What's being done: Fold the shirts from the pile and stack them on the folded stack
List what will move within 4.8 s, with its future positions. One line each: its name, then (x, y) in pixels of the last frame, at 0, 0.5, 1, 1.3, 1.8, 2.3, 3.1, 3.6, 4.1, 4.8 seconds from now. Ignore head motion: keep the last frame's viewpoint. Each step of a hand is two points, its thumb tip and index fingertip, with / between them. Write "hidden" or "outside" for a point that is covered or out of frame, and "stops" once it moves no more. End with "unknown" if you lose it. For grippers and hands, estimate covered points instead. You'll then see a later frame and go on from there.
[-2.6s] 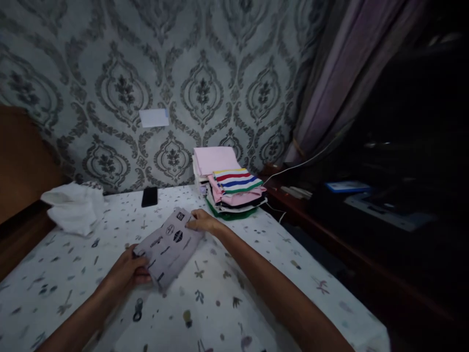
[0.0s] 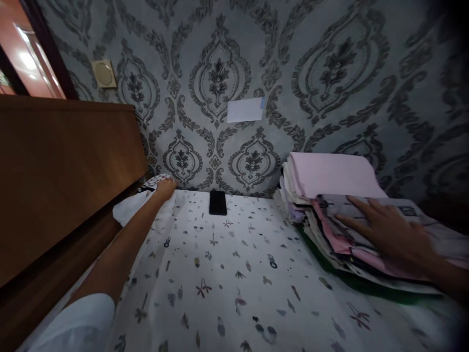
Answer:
gray printed shirt: (388, 217) (392, 222) (396, 227) stops
white shirt with colorful doodles: (157, 182) (145, 163) (154, 174) (209, 322) (182, 326) (186, 342) (235, 272) outside outside outside
left hand: (172, 187)/(176, 186) (132, 152)/(132, 149) (137, 167)/(134, 170) outside (146, 322)/(140, 318) (146, 300)/(147, 297) (62, 241)/(70, 232) (190, 145)/(189, 142) (211, 254)/(211, 239) (179, 317)/(170, 299)

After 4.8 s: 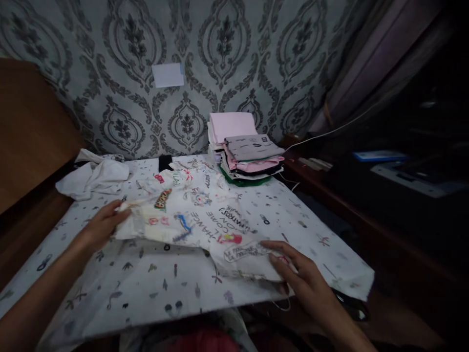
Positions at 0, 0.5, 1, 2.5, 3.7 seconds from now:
white shirt with colorful doodles: (196, 217) (184, 241) (183, 238) (183, 225) (187, 226)
left hand: (137, 211)/(132, 213) (125, 253)/(128, 245) (130, 202)/(124, 208) (137, 175)/(138, 174) (201, 179)/(202, 174)
right hand: (268, 253)/(257, 245) (255, 311)/(242, 305) (226, 240)/(218, 239) (200, 159)/(199, 156) (226, 181)/(224, 179)

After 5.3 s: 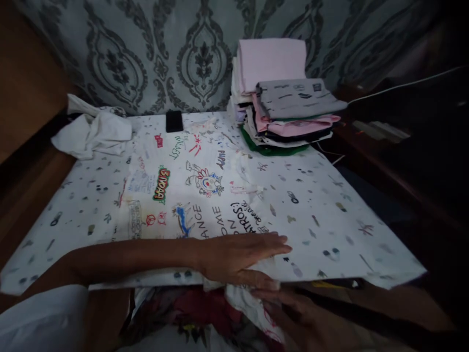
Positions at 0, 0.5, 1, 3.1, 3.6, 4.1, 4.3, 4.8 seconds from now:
white shirt with colorful doodles: (196, 200) (189, 199) (192, 196) (193, 195) (191, 192) (191, 212) (188, 214) (191, 217)
left hand: (272, 283)/(284, 242) (202, 278)/(219, 245) (156, 213)/(167, 193) (140, 141)/(142, 140) (133, 131)/(126, 130) (124, 183)/(128, 178) (127, 184)/(133, 178) (127, 193)/(129, 195)
right hand: (265, 302)/(253, 295) (224, 236)/(211, 223) (189, 255)/(175, 242) (204, 118)/(208, 115) (222, 103)/(222, 101) (234, 196)/(226, 191) (231, 197)/(223, 190) (240, 201)/(232, 196)

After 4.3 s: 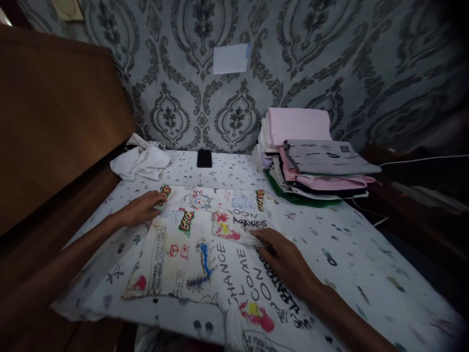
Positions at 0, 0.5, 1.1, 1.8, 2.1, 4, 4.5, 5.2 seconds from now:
white shirt with colorful doodles: (213, 252) (217, 258) (214, 256) (221, 260) (218, 257) (210, 223) stops
left hand: (161, 210)/(166, 205) (161, 219)/(160, 220) (187, 203)/(186, 191) (229, 245)/(229, 245) (219, 242)/(215, 247) unknown
right hand: (259, 244)/(251, 234) (272, 252)/(261, 244) (238, 203)/(241, 193) (264, 265)/(261, 252) (269, 272)/(266, 264) (273, 215)/(276, 214) (278, 249)/(290, 260) (293, 252)/(287, 252)

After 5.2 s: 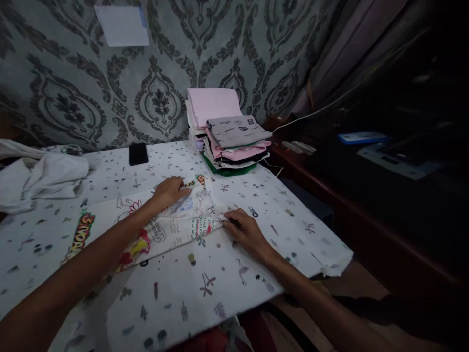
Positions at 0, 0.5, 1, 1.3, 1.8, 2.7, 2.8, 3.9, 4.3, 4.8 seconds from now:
left hand: (188, 188)/(183, 189) (181, 184)/(178, 185) (173, 196)/(164, 195) (162, 193)/(157, 192) (112, 246)/(105, 245) (75, 266)/(74, 249) (72, 271)/(73, 250) (104, 232)/(101, 214) (106, 224)/(104, 207) (89, 214)/(89, 201)
right hand: (224, 220)/(221, 222) (226, 219)/(221, 213) (192, 207)/(186, 208) (172, 205)/(172, 190) (168, 212)/(169, 196) (165, 212)/(164, 200) (152, 228)/(147, 220) (133, 261)/(127, 241) (182, 219)/(181, 201) (211, 212)/(208, 201)

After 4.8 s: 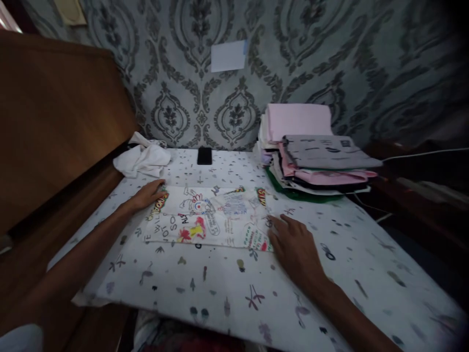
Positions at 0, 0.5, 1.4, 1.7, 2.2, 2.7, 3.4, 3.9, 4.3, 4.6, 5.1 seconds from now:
left hand: (165, 192)/(165, 183) (161, 186)/(160, 188) (162, 188)/(167, 187) (169, 199)/(175, 195) (178, 217)/(183, 199) (181, 205)/(189, 202) (167, 188)/(169, 187) (174, 198)/(179, 198) (173, 197)/(174, 187) (167, 196)/(172, 188) (174, 210)/(179, 198)
right hand: (269, 229)/(267, 217) (263, 239)/(253, 216) (173, 254)/(166, 239) (168, 257)/(161, 241) (194, 227)/(192, 211) (193, 202)/(186, 198) (184, 204)/(182, 193) (186, 194)/(191, 183) (181, 199)/(182, 188) (167, 214)/(163, 209) (162, 245)/(157, 239)

